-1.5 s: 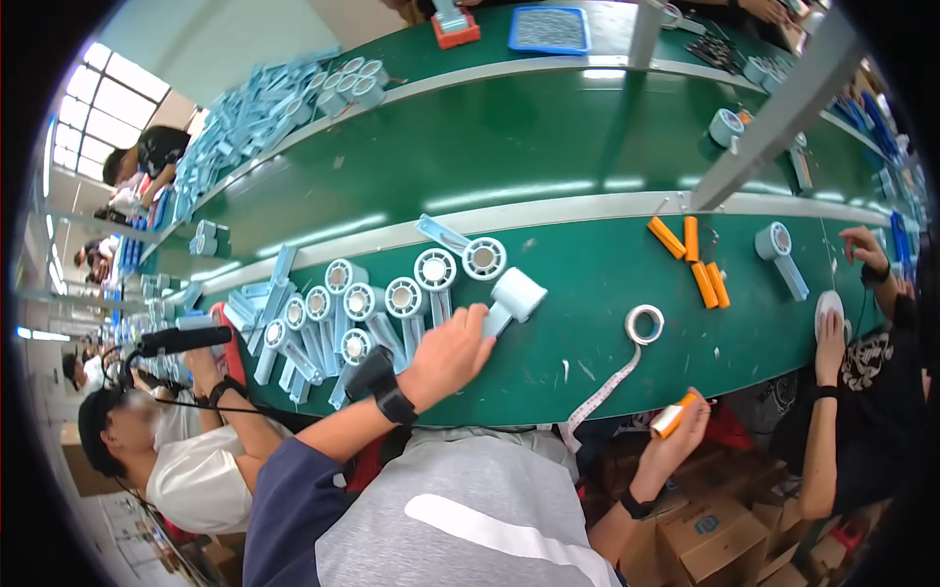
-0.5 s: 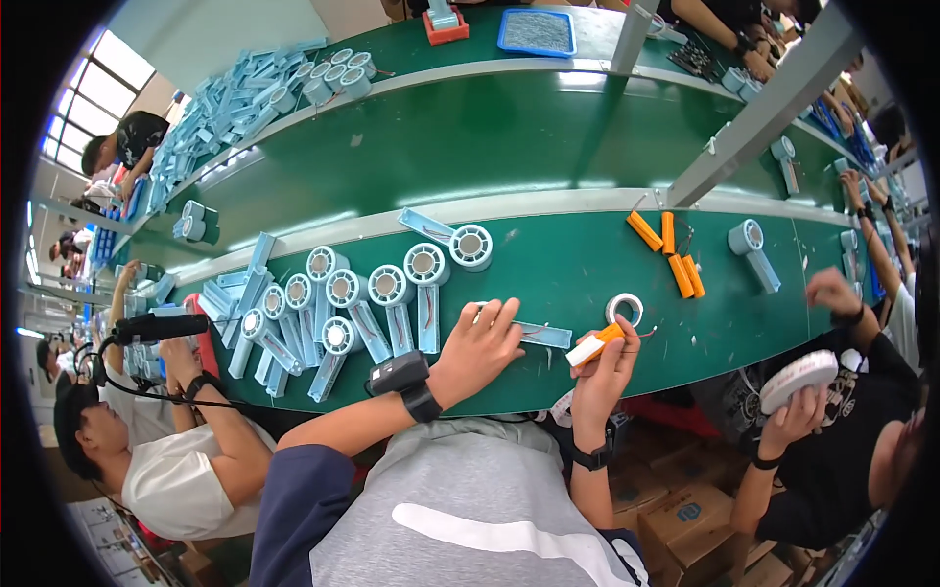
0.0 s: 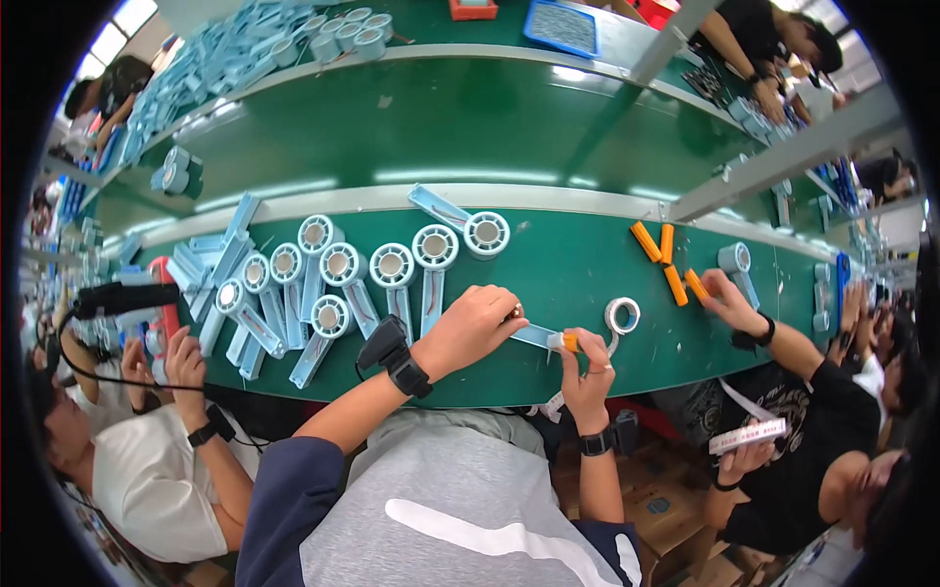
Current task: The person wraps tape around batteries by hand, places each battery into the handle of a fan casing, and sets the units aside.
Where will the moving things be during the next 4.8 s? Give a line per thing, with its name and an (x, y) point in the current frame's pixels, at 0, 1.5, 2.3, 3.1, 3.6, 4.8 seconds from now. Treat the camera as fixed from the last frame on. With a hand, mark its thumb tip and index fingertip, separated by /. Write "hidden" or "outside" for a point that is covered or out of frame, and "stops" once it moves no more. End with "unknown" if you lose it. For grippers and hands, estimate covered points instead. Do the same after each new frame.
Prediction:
small white tape roll: (623, 316) (612, 319) (540, 299) (534, 328) (531, 355) (509, 330)
orange battery: (567, 340) (599, 156) stops
light blue fan casing: (517, 326) (714, 174) stops
orange battery: (646, 242) (646, 242) (618, 241) (562, 331) (551, 370) (549, 343)
left hand: (524, 326)/(517, 319) (561, 259)/(577, 231) (538, 333)/(537, 311) (527, 358)/(510, 341) (508, 365)/(509, 356) (518, 358)/(512, 346)
right hand: (564, 347)/(580, 328) (593, 346)/(604, 361) (616, 250)/(614, 231) (556, 318)/(557, 309) (556, 339)/(539, 324) (552, 342)/(562, 316)

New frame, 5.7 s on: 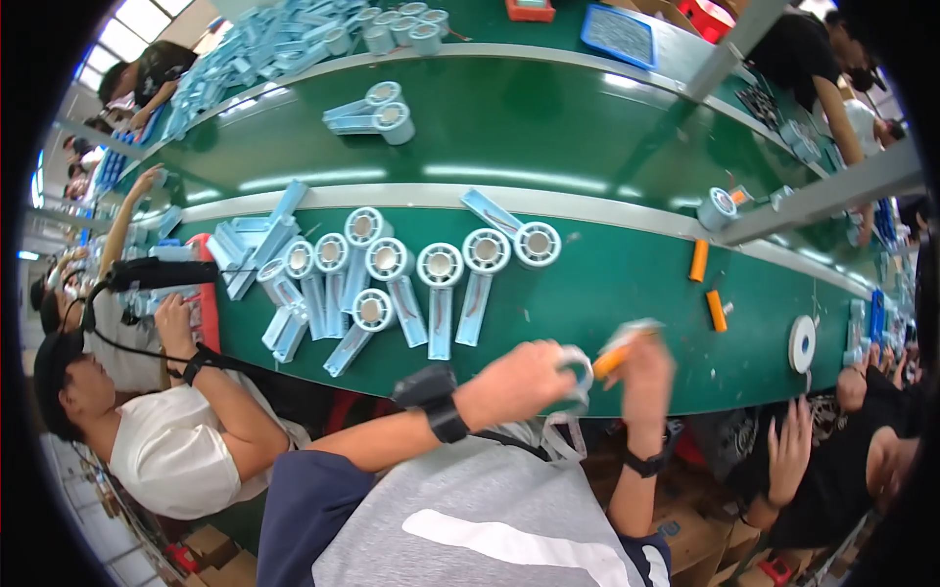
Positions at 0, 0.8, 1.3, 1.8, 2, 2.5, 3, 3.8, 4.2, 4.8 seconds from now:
small white tape roll: (574, 371) (629, 350) stops
orange battery: (620, 352) (688, 387) (688, 375) (683, 304) (657, 300) hidden hidden hidden (643, 314) (657, 319)
light blue fan casing: (520, 232) (552, 237) (619, 235) (606, 279) (604, 291) (597, 290) (598, 294) (612, 297) (620, 298) (632, 310)
light blue fan casing: (482, 270) (477, 308) (526, 347) stops
left hand: (553, 404)/(548, 395) (567, 254)/(573, 228) (601, 235)/(576, 211) (580, 279)/(574, 268) (593, 305)/(579, 296) (603, 295)/(595, 292) (606, 295)/(597, 289) (593, 297)/(590, 284) (587, 300)/(586, 287) (584, 313)/(593, 296)
right hand: (651, 342)/(637, 346) (695, 386)/(686, 370) (667, 367)/(667, 345) (667, 310)/(683, 286) (651, 310)/(670, 290) (624, 326)/(616, 307) (610, 322)/(609, 303) (599, 314)/(596, 303) (600, 315)/(598, 311) (687, 253)/(693, 239)

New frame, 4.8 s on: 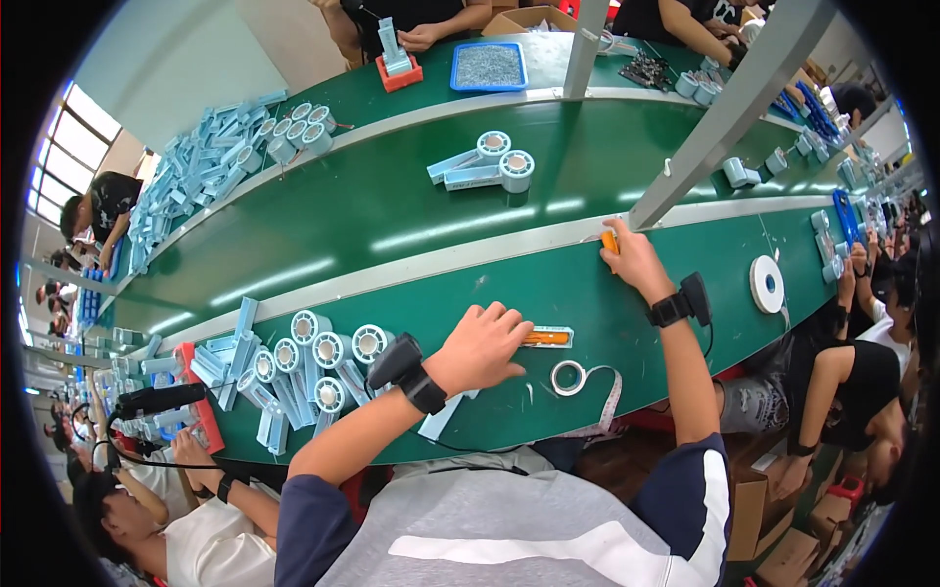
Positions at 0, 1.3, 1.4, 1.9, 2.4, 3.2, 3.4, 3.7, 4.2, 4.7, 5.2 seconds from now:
small white tape roll: (568, 377) (528, 332) (527, 340) (544, 353) (583, 248) stops
orange battery: (546, 338) (571, 160) stops
light blue fan casing: (526, 336) (717, 184) stops
orange battery: (609, 247) (643, 357) (644, 353) (579, 333) (660, 329) (656, 321) (652, 320) (656, 321) (612, 320) (595, 294) (585, 305)
light blue fan casing: (499, 173) (499, 173) (499, 173) (499, 173) (499, 173) (514, 284) (525, 295) (537, 305) (553, 290) (555, 315) (556, 310)
light blue fan casing: (479, 151) (479, 151) (479, 151) (479, 151) (479, 151) (474, 279) (488, 299) stops
left hand: (514, 344)/(518, 326) (517, 357)/(523, 341) (509, 360)/(518, 346) (524, 377)/(528, 372) (601, 251)/(591, 199) (503, 315)/(478, 304) (522, 342)/(503, 330) (535, 315)/(530, 304) (544, 309)/(540, 293) (551, 327)/(543, 316) (561, 319)/(555, 312)
right hand: (604, 249)/(607, 233) (648, 351)/(658, 337) (639, 350)/(646, 336) (577, 317)/(586, 303) (668, 323)/(676, 317) (662, 313)/(668, 305) (659, 312)/(667, 303) (663, 317)/(670, 307) (620, 315)/(631, 298) (609, 296)/(619, 278) (611, 314)/(627, 299)

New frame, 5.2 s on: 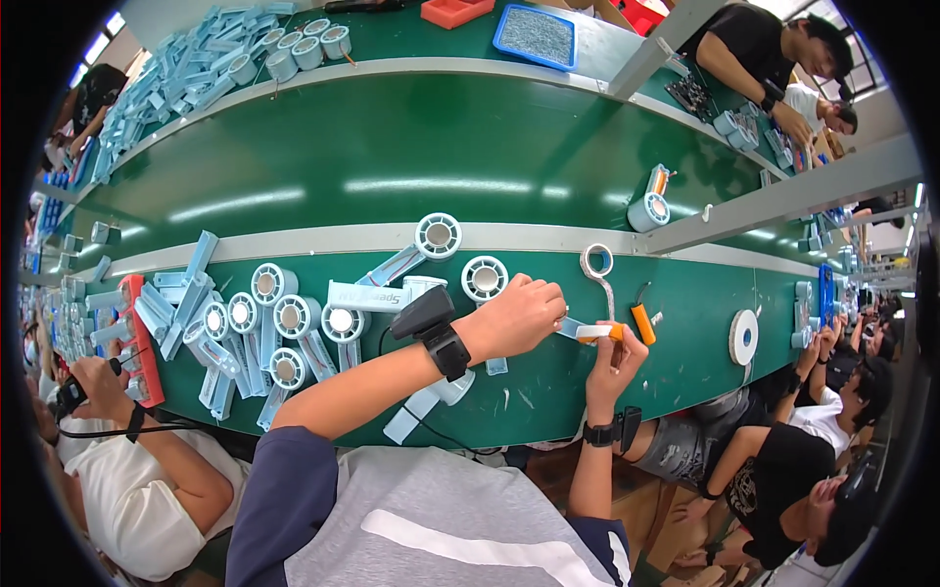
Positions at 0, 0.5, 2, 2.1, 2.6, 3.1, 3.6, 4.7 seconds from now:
small white tape roll: (596, 260) (596, 260) (596, 260) (596, 260) (596, 260) (580, 288) (564, 317) (562, 343)
orange battery: (599, 333) hidden (661, 353) (677, 361) (688, 290) (691, 219) stops
light blue fan casing: (560, 323) (557, 322) (601, 340) (613, 339) (638, 205) (695, 252) stops
orange battery: (643, 324) (643, 324) (643, 324) (643, 324) (643, 324) (643, 324) (629, 299) (593, 359)
left hand: (555, 327)/(551, 319) (554, 315)/(554, 306) (554, 342)/(544, 326) (559, 330)/(545, 316) (558, 182)/(569, 165) (562, 299)/(565, 280) (539, 332)/(542, 314) (546, 368)/(538, 348)
right hand: (605, 334)/(626, 324) (576, 330)/(560, 316) (573, 341)/(576, 328) (587, 342)/(592, 331) (600, 314)/(612, 319) (540, 405)/(545, 403) (619, 306)/(630, 279) (599, 334)/(599, 322)

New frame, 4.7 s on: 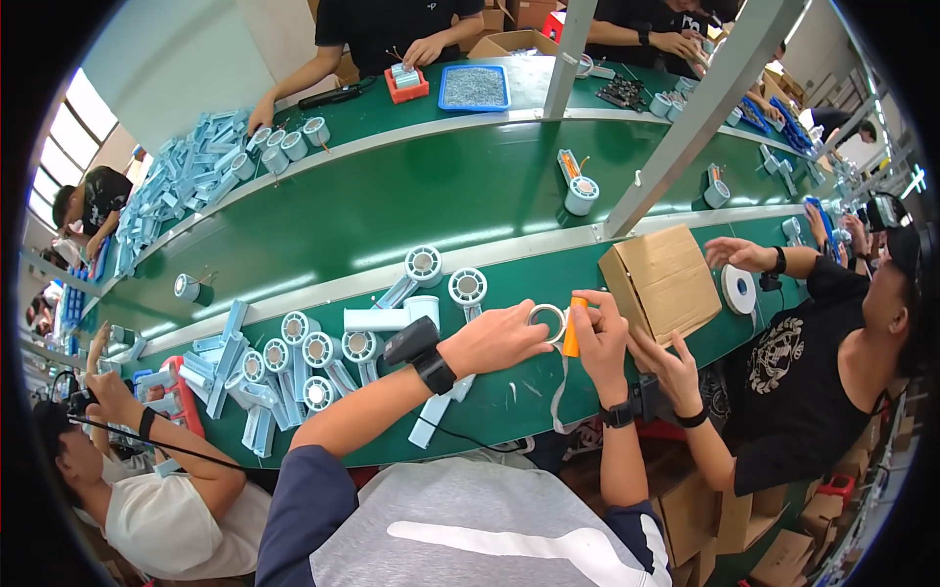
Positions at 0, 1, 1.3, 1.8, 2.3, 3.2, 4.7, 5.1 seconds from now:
small white tape roll: (546, 324) (575, 309) (536, 319) (547, 362) (546, 364) (549, 353) (547, 364) (551, 374)
orange battery: (574, 327) (607, 305) (571, 308) (603, 313) (607, 344) hidden (569, 347) (599, 295)
left hand: (542, 352)/(530, 337) (584, 341)/(561, 335) (554, 355)/(532, 353) (551, 393)/(544, 380) (479, 345)/(493, 341) (544, 377)/(538, 363) (521, 383)/(526, 374) (538, 399)/(533, 391)
right hand: (575, 306)/(573, 298) (623, 277)/(616, 266) (596, 274)/(585, 267) (629, 286)/(617, 271) (627, 322)/(604, 313) (559, 389)/(573, 383) (567, 323)/(566, 314) (635, 271)/(631, 275)

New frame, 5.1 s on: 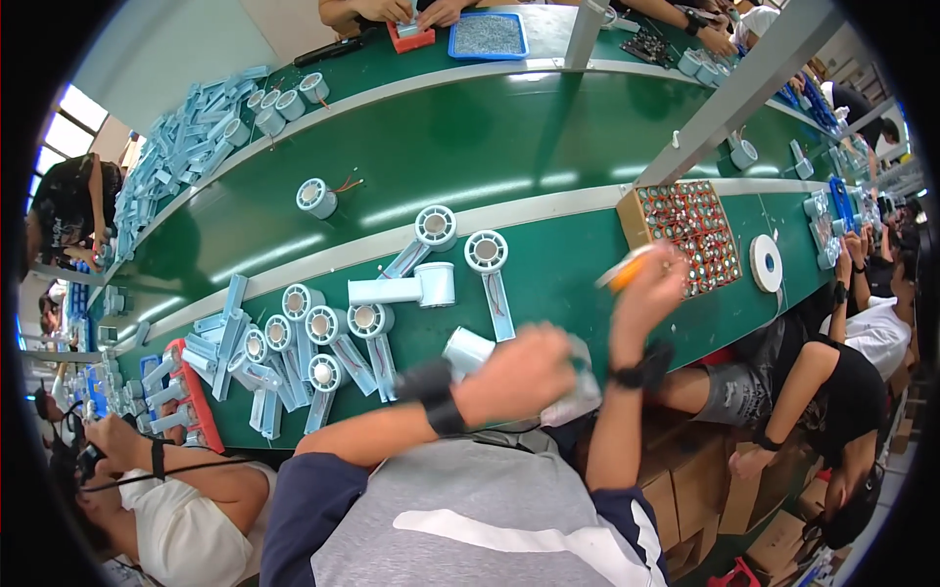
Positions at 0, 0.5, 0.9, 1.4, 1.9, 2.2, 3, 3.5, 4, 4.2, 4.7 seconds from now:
small white tape roll: (574, 357) (590, 333) stops
light blue fan casing: (491, 270) (491, 270) (526, 290) (524, 307) (507, 302) stops
orange battery: (627, 270) (666, 361) (643, 363) (589, 310) (605, 308) (599, 319) (589, 335) (598, 336) (689, 322) (639, 335) (618, 338)
left hand: (559, 381)/(554, 373) (520, 333)/(536, 319) (507, 296)/(506, 289) (528, 319)/(515, 309) (557, 335)/(553, 309) (566, 344)/(562, 325) (570, 363)/(549, 345) (571, 360)/(552, 358) (473, 299)/(476, 288) (440, 219)/(434, 213) (347, 459)/(351, 473)
right hand: (666, 247)/(661, 250) (696, 341)/(682, 329) (647, 345)/(647, 328) (591, 319)/(600, 296) (614, 308)/(626, 284) (606, 320)/(619, 292) (598, 334)/(611, 305) (610, 333)/(620, 309) (711, 325)/(725, 304) (655, 333)/(665, 310) (634, 335)/(638, 313)

